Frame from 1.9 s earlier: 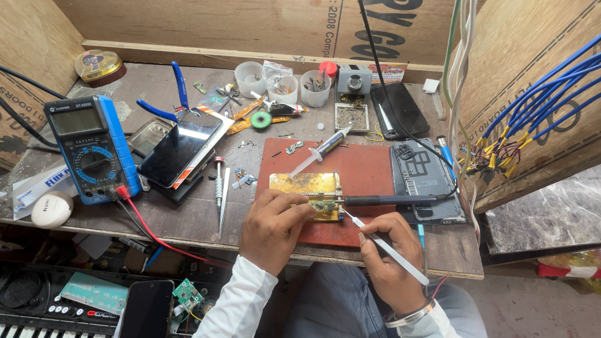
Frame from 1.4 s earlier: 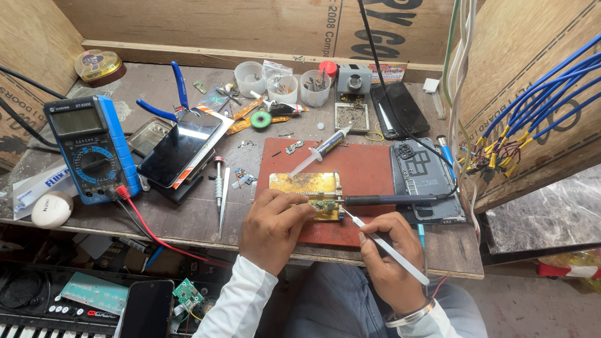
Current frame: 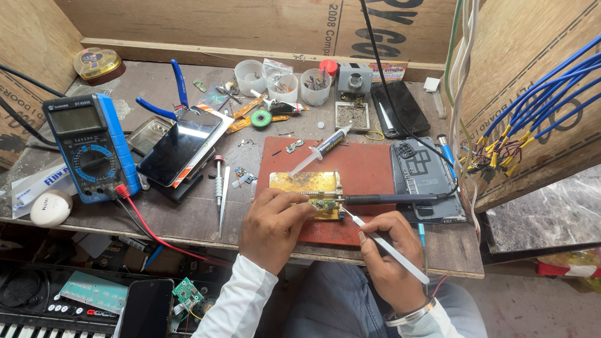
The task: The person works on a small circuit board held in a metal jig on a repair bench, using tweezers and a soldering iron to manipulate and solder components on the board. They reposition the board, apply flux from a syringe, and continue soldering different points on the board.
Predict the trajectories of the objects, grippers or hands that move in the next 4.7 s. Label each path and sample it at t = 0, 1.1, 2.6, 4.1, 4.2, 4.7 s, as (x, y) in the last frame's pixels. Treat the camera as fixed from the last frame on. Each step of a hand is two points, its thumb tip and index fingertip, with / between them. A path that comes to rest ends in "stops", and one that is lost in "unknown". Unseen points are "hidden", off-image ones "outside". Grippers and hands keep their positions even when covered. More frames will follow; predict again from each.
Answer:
metal tweezers: (385, 245) (378, 236) stops
right hand: (363, 235)/(367, 231) (358, 230)/(360, 217) stops

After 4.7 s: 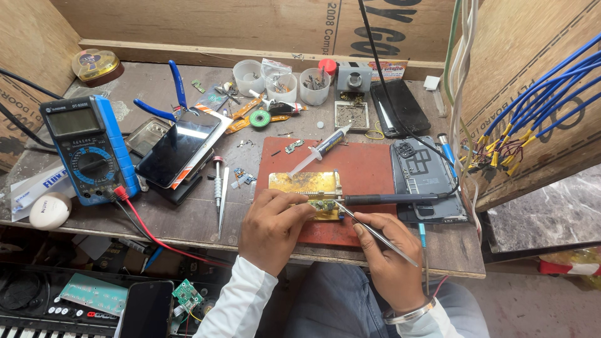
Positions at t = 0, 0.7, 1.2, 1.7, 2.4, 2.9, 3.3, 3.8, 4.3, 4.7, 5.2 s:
metal tweezers: (377, 234) (377, 234) (376, 234) (376, 234) (379, 234) (379, 233) (380, 233) (379, 234) (379, 233) (381, 233) (385, 211)
left hand: (307, 213)/(309, 208) (311, 212)/(306, 201) stops
right hand: (357, 228)/(358, 215) (357, 227)/(358, 215) (357, 227)/(357, 215) (357, 227)/(357, 215) (361, 227)/(361, 218) (360, 227)/(360, 216) (360, 226)/(361, 217) (360, 228)/(360, 217) (361, 228)/(360, 217) (364, 227)/(363, 215) (367, 209)/(362, 203)

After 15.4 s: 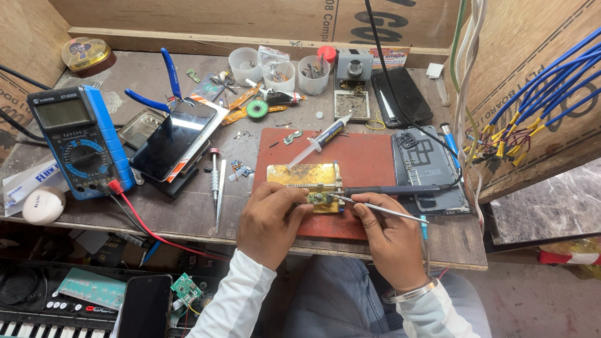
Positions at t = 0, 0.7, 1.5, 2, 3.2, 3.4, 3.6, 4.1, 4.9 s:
metal tweezers: (379, 208) (381, 207) (381, 207) (381, 207) (379, 208) (379, 208) (378, 208) (381, 207) (393, 192)
right hand: (359, 207)/(357, 199) (361, 207)/(358, 199) (359, 207)/(356, 198) (360, 206)/(357, 199) (359, 207)/(356, 199) (359, 208)/(356, 199) (359, 208)/(356, 198) (360, 206)/(357, 198) (369, 192)/(367, 187)

